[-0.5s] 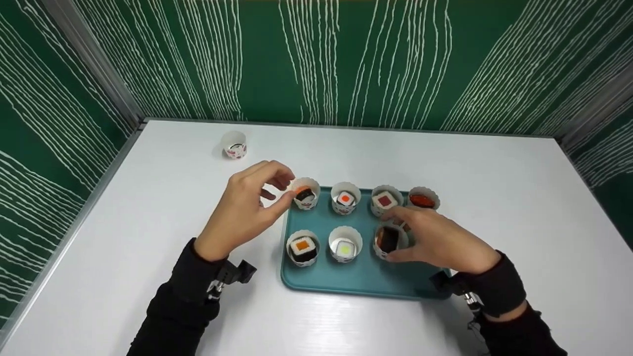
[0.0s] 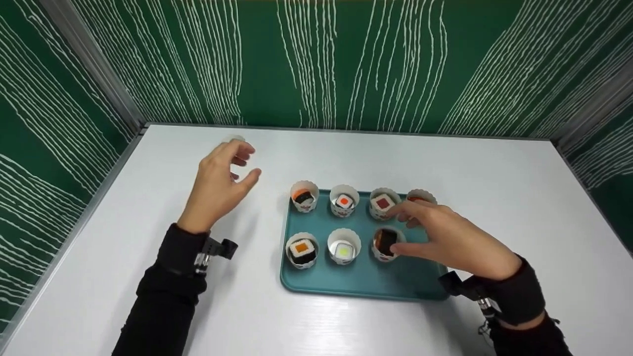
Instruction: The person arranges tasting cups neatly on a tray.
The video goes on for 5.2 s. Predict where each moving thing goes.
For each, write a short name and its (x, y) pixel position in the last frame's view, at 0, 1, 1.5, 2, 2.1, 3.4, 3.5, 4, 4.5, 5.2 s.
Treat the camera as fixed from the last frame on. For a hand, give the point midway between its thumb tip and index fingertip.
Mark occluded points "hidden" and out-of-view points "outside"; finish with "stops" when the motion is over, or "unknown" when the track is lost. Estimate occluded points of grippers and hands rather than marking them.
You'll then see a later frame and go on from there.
white paper cup with pink and green centered sushi: (235, 147) (235, 147) (234, 148) (236, 151) (237, 152) (271, 178) (276, 182) (307, 202) (350, 225) (365, 231)
left hand: (269, 160) (245, 138) (246, 143) (249, 148) (249, 150) (288, 175) (293, 179) (325, 201) (368, 225) (382, 232)
right hand: (401, 232) (404, 231) (402, 230) (402, 230) (402, 231) (401, 231) (401, 231) (396, 227) (385, 232) (382, 236)

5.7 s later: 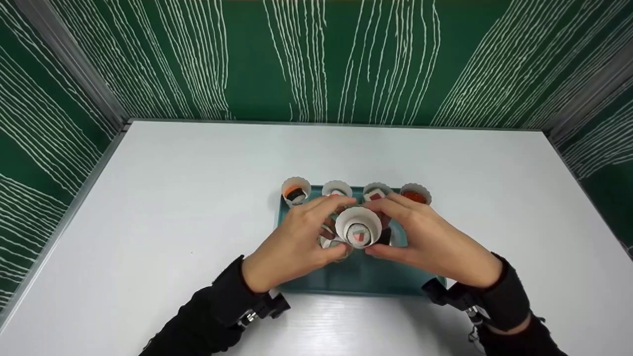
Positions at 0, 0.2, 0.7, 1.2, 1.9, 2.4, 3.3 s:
white paper cup with pink and green centered sushi: (358, 227) (360, 229) (372, 233) (376, 236) (403, 230) (423, 233) (420, 237)
left hand: (365, 222) (363, 225) (367, 233) (366, 230) (336, 202) (330, 198) (334, 203)
right hand: (376, 230) (373, 232) (372, 236) (376, 237) (406, 232) (425, 232) (422, 235)

